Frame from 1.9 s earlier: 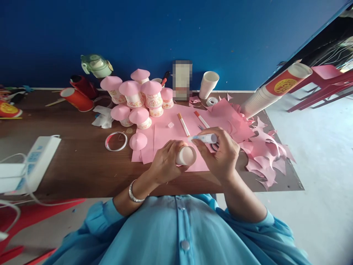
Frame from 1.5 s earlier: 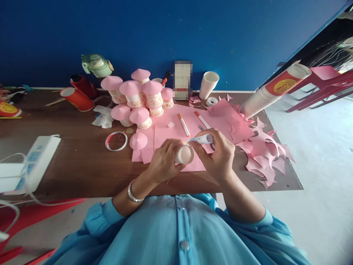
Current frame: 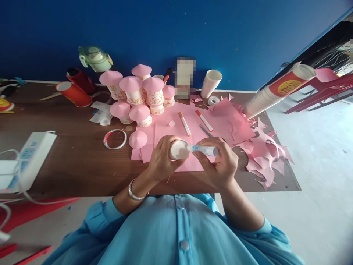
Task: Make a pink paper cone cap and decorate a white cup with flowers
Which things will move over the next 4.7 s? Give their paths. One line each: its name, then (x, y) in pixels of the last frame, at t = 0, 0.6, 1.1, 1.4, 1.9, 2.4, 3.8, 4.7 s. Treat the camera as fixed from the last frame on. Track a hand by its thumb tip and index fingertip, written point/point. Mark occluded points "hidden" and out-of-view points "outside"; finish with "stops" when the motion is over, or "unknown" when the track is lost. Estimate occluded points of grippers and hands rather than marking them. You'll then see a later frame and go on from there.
white and blue glue tube: (205, 150) (211, 149) (201, 149) (195, 154) (197, 157) (202, 156) (209, 154) (203, 149)
left hand: (185, 153)/(180, 141) (182, 152)/(179, 135) (180, 149)/(181, 138) (177, 147)/(180, 138) (174, 147)/(180, 137) (176, 146)/(180, 136) (184, 150)/(179, 138) (184, 151)/(175, 137)
right hand: (196, 150)/(200, 147) (204, 148)/(208, 147) (192, 147)/(196, 146) (189, 152)/(192, 151) (189, 155)/(193, 154) (192, 156)/(196, 154) (199, 154)/(203, 150) (196, 149)/(199, 146)

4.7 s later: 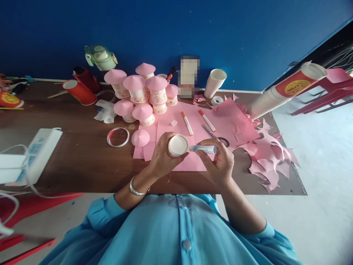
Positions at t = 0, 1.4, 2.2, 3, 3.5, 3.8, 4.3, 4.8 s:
small white paper cup: (178, 146) (181, 150) (184, 156) (181, 144) hidden hidden hidden (181, 142)
white and blue glue tube: (205, 149) (207, 135) (187, 138) (209, 117) (183, 144) (177, 141) (177, 142) (181, 143)
left hand: (186, 151)/(177, 137) (186, 157)/(180, 140) (181, 161)/(188, 148) (182, 150)/(182, 137) (187, 150)/(189, 139) (182, 144)/(177, 139) (182, 144)/(174, 142) (187, 147)/(181, 144)
right hand: (198, 148)/(201, 146) (196, 138)/(201, 134) (181, 141)/(182, 136) (213, 116)/(212, 114) (193, 135)/(185, 147) (191, 141)/(186, 136) (187, 149)/(191, 145) (193, 147)/(189, 144)

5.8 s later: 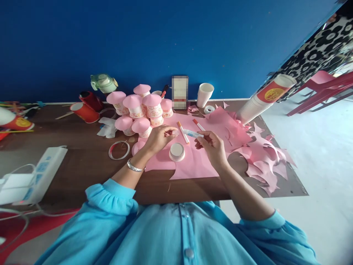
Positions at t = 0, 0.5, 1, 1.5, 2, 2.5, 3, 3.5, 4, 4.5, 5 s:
pink paper cone cap: (138, 148) (138, 148) (138, 148) (140, 149) (137, 154) (165, 164) (176, 152) (177, 149) stops
left hand: (177, 134)/(178, 131) (179, 139)/(179, 134) (151, 144)/(154, 134) (142, 156)/(143, 141) (142, 159)/(139, 151) (172, 174)/(169, 162) (171, 147)/(166, 148) (172, 144)/(168, 143) (172, 144)/(169, 142) (170, 142)/(168, 142) (173, 159)/(172, 145)
right hand: (197, 137)/(197, 135) (192, 138)/(192, 139) (198, 136)/(197, 132) (204, 142)/(201, 134) (197, 160)/(193, 157) (170, 174)/(171, 175) (185, 152)/(187, 162) (184, 148)/(187, 157) (186, 147)/(187, 155) (186, 147)/(188, 156) (191, 152)/(191, 141)

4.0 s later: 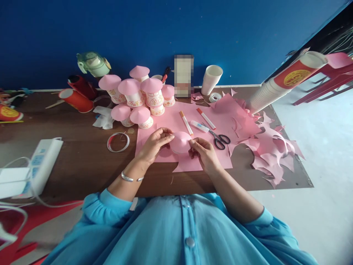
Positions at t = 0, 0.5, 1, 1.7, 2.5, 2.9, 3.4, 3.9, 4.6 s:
left hand: (175, 136)/(171, 134) (172, 134)/(170, 134) (175, 151)/(174, 136) (179, 152)/(179, 140) (167, 147)/(171, 131) (188, 160)/(179, 128) (169, 138)/(165, 136) (176, 138)/(170, 145) (177, 139)/(169, 145)
right hand: (190, 139)/(191, 147) (190, 139)/(191, 148) (195, 144)/(195, 133) (176, 148)/(182, 123) (186, 148)/(193, 124) (189, 157)/(198, 137) (185, 150)/(191, 128) (177, 147)/(182, 124) (178, 147)/(180, 126)

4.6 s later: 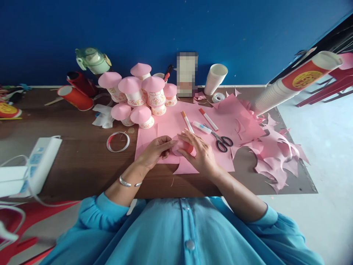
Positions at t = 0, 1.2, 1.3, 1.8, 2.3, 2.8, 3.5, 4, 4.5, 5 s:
left hand: (178, 141)/(170, 147) (186, 149)/(180, 121) (194, 153)/(190, 122) (196, 150)/(197, 128) (196, 151)/(198, 136) (173, 137)/(170, 126) (176, 136)/(172, 135) (177, 141)/(171, 134) (174, 140)/(170, 134) (199, 159)/(202, 123)
right hand: (179, 149)/(183, 127) (215, 143)/(230, 122) (218, 144)/(234, 124) (214, 147)/(224, 130) (211, 149)/(218, 133) (192, 158)/(202, 136) (183, 160)/(192, 139) (177, 149)/(185, 121) (176, 149)/(184, 123) (207, 148)/(221, 125)

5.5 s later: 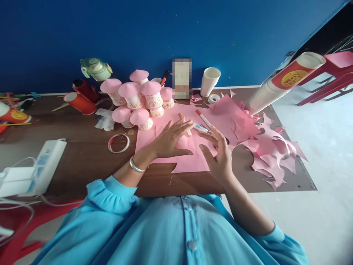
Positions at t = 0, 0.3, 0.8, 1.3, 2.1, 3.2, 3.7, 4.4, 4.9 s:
left hand: (194, 155)/(195, 124) (169, 131)/(167, 123) (175, 134)/(171, 132) (172, 134)/(170, 133) (167, 133)/(163, 126) (190, 155)/(198, 138) (187, 154)/(190, 123) (186, 151)/(189, 128) (186, 151)/(188, 128)
right hand: (201, 145)/(210, 126) (186, 148)/(193, 126) (176, 149)/(183, 125) (176, 149)/(182, 125) (171, 148)/(178, 120) (199, 136)/(204, 117) (190, 155)/(200, 130) (173, 170)/(186, 140) (174, 165)/(187, 136)

